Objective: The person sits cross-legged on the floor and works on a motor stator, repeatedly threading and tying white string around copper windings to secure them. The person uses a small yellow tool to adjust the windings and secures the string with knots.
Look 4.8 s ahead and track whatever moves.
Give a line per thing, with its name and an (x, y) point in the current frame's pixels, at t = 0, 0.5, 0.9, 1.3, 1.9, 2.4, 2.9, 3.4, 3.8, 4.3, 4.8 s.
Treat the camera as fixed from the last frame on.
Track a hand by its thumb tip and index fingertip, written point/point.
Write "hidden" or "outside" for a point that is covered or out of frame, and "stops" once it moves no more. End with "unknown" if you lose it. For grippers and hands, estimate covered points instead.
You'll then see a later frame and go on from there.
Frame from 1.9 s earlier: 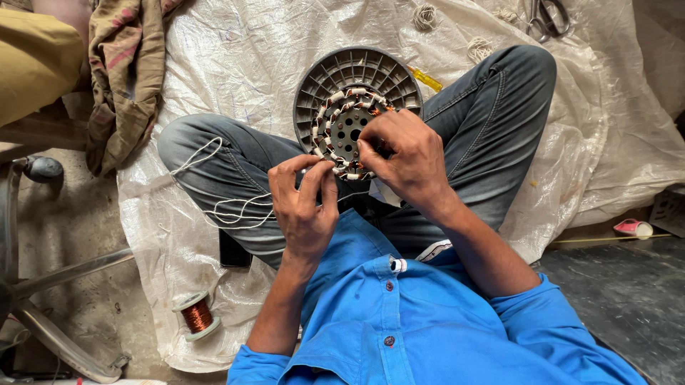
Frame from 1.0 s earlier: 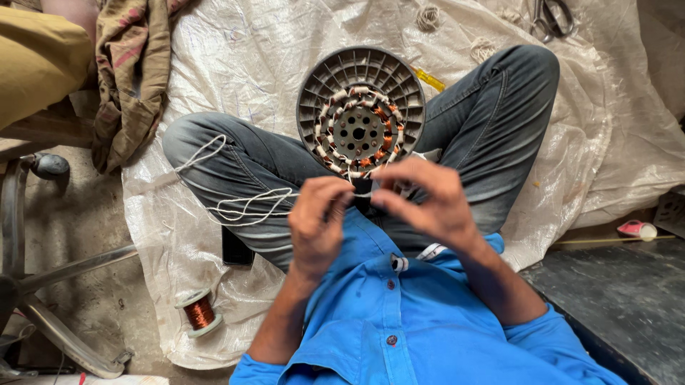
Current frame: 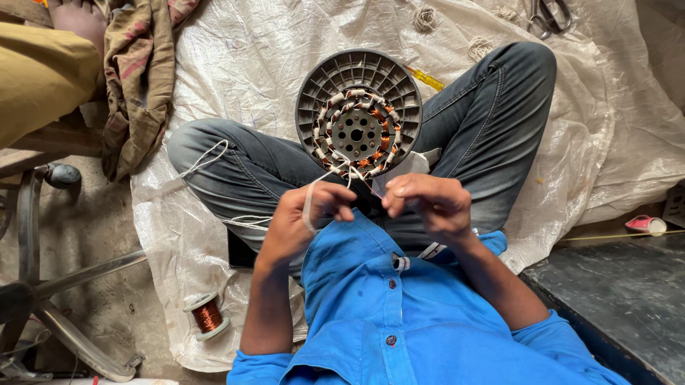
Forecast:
white string: (342, 171) (412, 157) (399, 166) (397, 169) (359, 198) (416, 160) (445, 157) (385, 168) (377, 170) (448, 165) (426, 156)
left hand: (326, 192)/(352, 196) (343, 241)/(341, 211) (362, 233)/(355, 208) (352, 225)/(345, 207) (370, 264)/(369, 236) (372, 262)/(370, 235) (363, 252)/(363, 233) (370, 246)/(371, 237) (367, 240)/(370, 237) (343, 218)/(361, 211) (373, 221)/(386, 213)
right hand: (407, 198)/(395, 191) (654, 108)/(645, 84) (462, 139)/(473, 125) (502, 175)/(496, 177) (423, 203)/(424, 178) (563, 115)/(589, 100) (667, 136)/(664, 127) (425, 176)/(428, 169) (427, 180)/(433, 154) (569, 155)/(547, 156) (368, 213)/(361, 191)

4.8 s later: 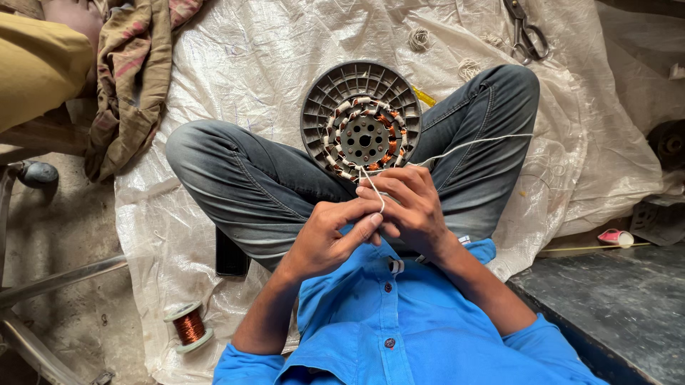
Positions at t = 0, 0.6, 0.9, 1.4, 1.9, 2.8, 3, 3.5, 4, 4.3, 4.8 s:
white string: (428, 160) (396, 172) (393, 158) (368, 145) (384, 141) (484, 155) (474, 177) (491, 170) (417, 206) (378, 210) (389, 218)
left hand: (378, 219)/(389, 212) (363, 171)/(364, 158) (361, 182)/(361, 164) (360, 180)/(362, 160) (357, 179)/(363, 159) (352, 181)/(358, 162) (355, 180)/(360, 161) (356, 181)/(362, 162) (356, 180)/(360, 163) (350, 176)/(351, 158) (354, 173)/(355, 158)
right hand: (371, 213)/(366, 191) (380, 195)/(384, 186) (382, 175)/(384, 168) (370, 145)/(373, 137) (406, 149)/(428, 118) (676, 150)/(649, 150) (525, 150)/(545, 156) (393, 201)/(399, 171) (414, 230)/(399, 228) (395, 223)/(386, 234) (394, 257)/(393, 258)

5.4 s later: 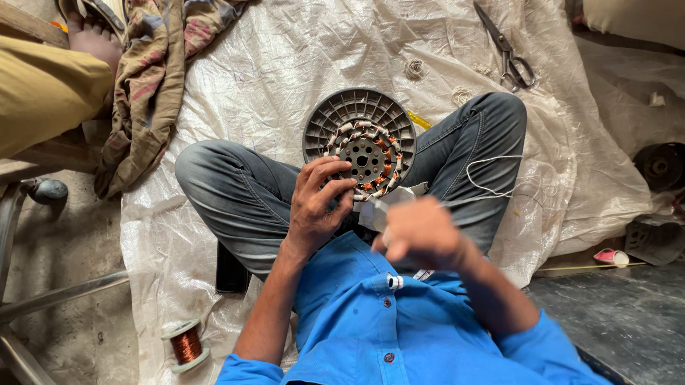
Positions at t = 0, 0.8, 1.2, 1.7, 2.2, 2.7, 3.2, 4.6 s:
white string: (471, 182) (439, 164) (441, 227) (384, 240) (477, 181) stops
yellow-handled screwdriver: (418, 120) (418, 120) (418, 120) (418, 120) (432, 123) (446, 126) (398, 188) (399, 192)
left hand: (350, 191)/(352, 182) (348, 190)/(349, 181) (355, 209)/(365, 191) (385, 279)/(383, 269) (357, 204)/(345, 174) (375, 198)/(351, 162) (383, 198)/(366, 172) (381, 190)/(369, 163)
right hand: (387, 250)/(390, 239) (460, 124)/(434, 130) (428, 307)/(422, 299) (414, 115)/(418, 102) (396, 111)/(399, 108) (435, 133)/(442, 110) (408, 210)/(403, 189) (389, 198)/(390, 182)

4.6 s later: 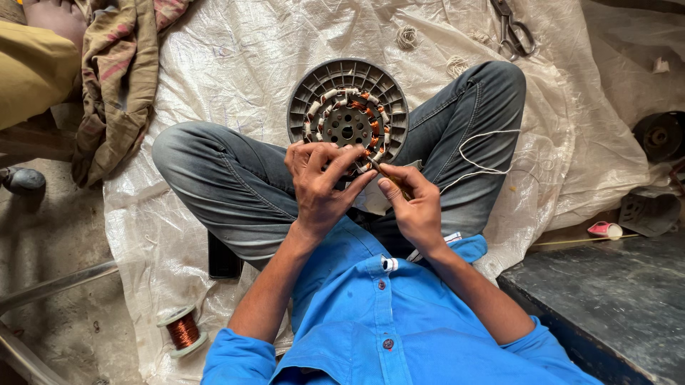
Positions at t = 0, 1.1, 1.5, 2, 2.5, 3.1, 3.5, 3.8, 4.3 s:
white string: (471, 168) (471, 168) (471, 168) (471, 168) (471, 168) (471, 168) (471, 168) (452, 186) (375, 200)
yellow-handled screwdriver: (390, 178) (388, 173) (387, 172) (386, 170) (457, 61) (428, 58) (427, 66) stops
left hand: (373, 174)/(359, 146) (367, 177)/(367, 136) (369, 173)/(364, 130) (366, 174)/(357, 128) (368, 166)/(351, 147) (359, 153)/(355, 151) (346, 156)/(343, 149) (327, 183)/(325, 172) (343, 181)/(338, 160)
right hand: (381, 182)/(382, 166) (389, 172)/(376, 155) (374, 171)/(384, 160) (373, 172)/(379, 170) (444, 70)/(463, 67) (422, 94)/(432, 73) (378, 190)/(380, 175) (362, 194)/(361, 186) (391, 213)/(384, 216)

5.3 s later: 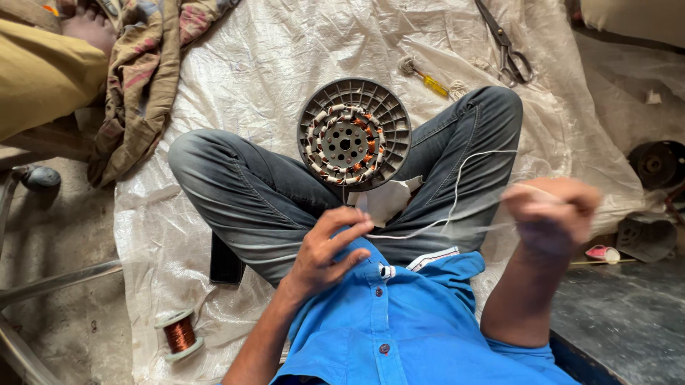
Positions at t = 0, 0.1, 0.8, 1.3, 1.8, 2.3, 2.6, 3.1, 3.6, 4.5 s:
white string: (447, 220) (416, 229) (314, 216) (275, 224) (239, 202) (225, 208) (221, 224) (284, 212) (315, 277) (226, 220)
left hand: (369, 253)/(368, 225) (373, 261)/(366, 215) (207, 227)/(186, 216) (205, 233)/(219, 232) (352, 263)/(337, 211) (58, 227)/(81, 219) (334, 246)/(330, 233) (107, 234)/(132, 231) (266, 265)/(266, 250) (352, 218)/(351, 202)
right hand: (545, 208)/(540, 210) (452, 222)/(449, 217) (458, 178)/(459, 173) (416, 194)/(416, 181) (360, 238)/(359, 227) (446, 161)/(453, 155) (365, 261)/(356, 206) (461, 183)/(458, 175) (500, 151)/(496, 143) (368, 209)/(368, 198)

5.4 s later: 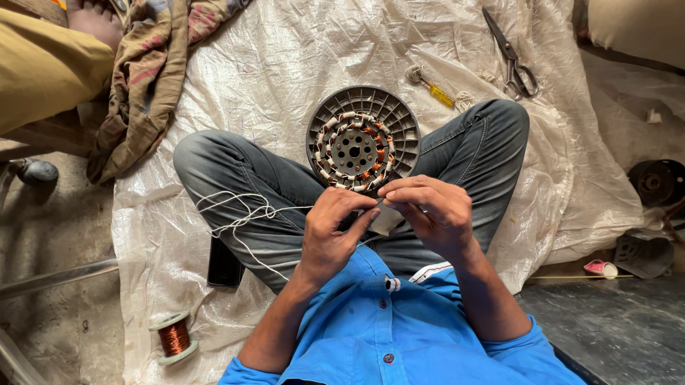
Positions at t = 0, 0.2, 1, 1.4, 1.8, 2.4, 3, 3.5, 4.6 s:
white string: (255, 214) (254, 215) (255, 213) (254, 214) (255, 213) (324, 217) (393, 177) (354, 187) (451, 189)
left hand: (373, 213)/(370, 204) (365, 205)/(363, 198) (355, 211)/(353, 204) (361, 201)/(355, 188) (375, 195)/(375, 181) (390, 248)/(388, 232) (344, 231)/(358, 235) (343, 215)/(354, 222) (352, 213)/(358, 209)
right hand: (387, 200)/(393, 192) (391, 199)/(395, 195) (378, 158)/(379, 151) (363, 155)/(364, 147) (368, 171)/(369, 161) (350, 294)/(341, 273) (617, 188)/(561, 169) (418, 192)/(422, 176) (596, 138)/(626, 133)

